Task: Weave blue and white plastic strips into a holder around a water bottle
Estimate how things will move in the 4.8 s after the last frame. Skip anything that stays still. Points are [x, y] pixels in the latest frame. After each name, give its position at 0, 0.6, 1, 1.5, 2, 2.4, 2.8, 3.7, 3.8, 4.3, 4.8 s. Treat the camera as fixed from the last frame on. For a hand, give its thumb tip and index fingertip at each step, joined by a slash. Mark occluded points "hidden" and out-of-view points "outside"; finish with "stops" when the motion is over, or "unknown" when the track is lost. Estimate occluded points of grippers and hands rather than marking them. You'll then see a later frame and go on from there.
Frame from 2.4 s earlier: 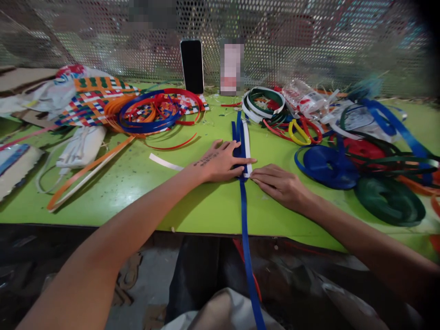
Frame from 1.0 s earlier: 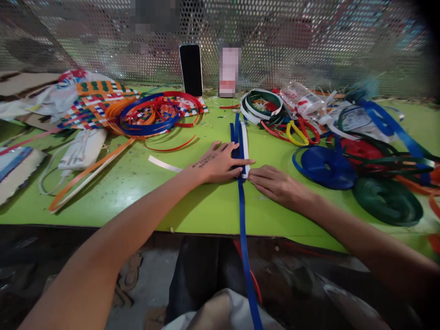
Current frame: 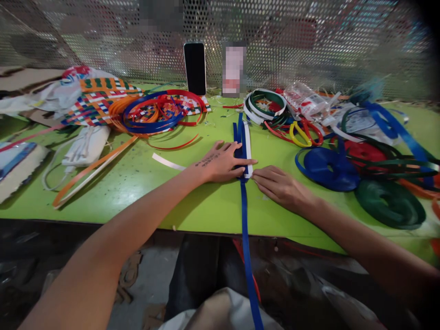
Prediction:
left hand: [246, 169]/[256, 162] [245, 169]/[256, 162] [245, 168]/[255, 162] [245, 169]/[256, 162] [247, 169]/[257, 157] [248, 164]/[247, 149] [249, 158]/[254, 141] [253, 170]/[256, 155] stops

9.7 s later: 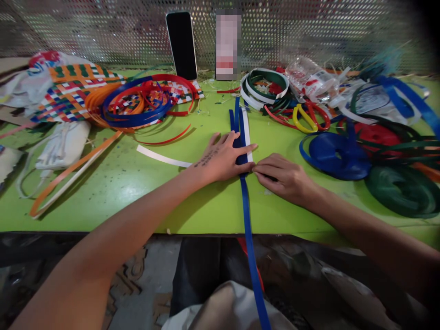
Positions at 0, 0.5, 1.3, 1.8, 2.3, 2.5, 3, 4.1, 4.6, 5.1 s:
white plastic strip: [250, 158] [250, 158] [250, 157] [249, 157] [247, 162] [247, 162] [244, 169] [224, 168] [216, 167] [217, 166]
right hand: [257, 175]/[249, 177] [257, 172]/[250, 174] [265, 165]/[257, 165] [253, 142]/[249, 141] [246, 154]/[239, 158] [246, 153]/[235, 151] [245, 157]/[234, 154] [238, 160]/[232, 152] [237, 161]/[230, 151] [235, 163]/[230, 152]

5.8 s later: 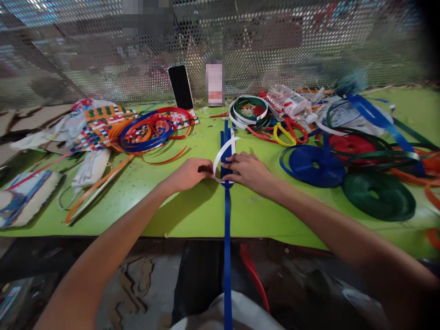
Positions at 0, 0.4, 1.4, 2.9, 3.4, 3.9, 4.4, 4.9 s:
white plastic strip: [219, 180] [219, 175] [219, 166] [223, 176] [218, 167] [219, 169] stops
left hand: [215, 177]/[215, 176] [218, 177]/[216, 177] [220, 176]/[221, 174] [221, 176]/[221, 156] [219, 175]/[221, 151] [220, 175]/[222, 157] stops

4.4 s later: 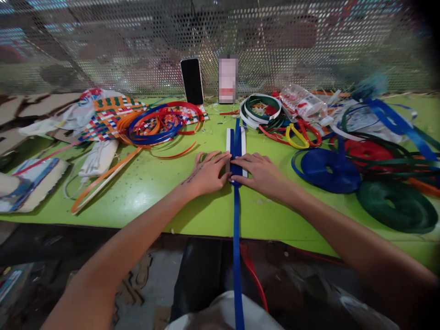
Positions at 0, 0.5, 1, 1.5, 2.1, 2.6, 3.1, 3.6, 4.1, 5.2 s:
white plastic strip: [228, 169] [228, 169] [228, 169] [232, 180] [232, 180] [245, 173] stops
right hand: [231, 176]/[230, 163] [233, 174]/[231, 165] [233, 176]/[236, 170] [237, 173]/[238, 172] [237, 174]/[237, 171] [238, 186]/[230, 181] stops

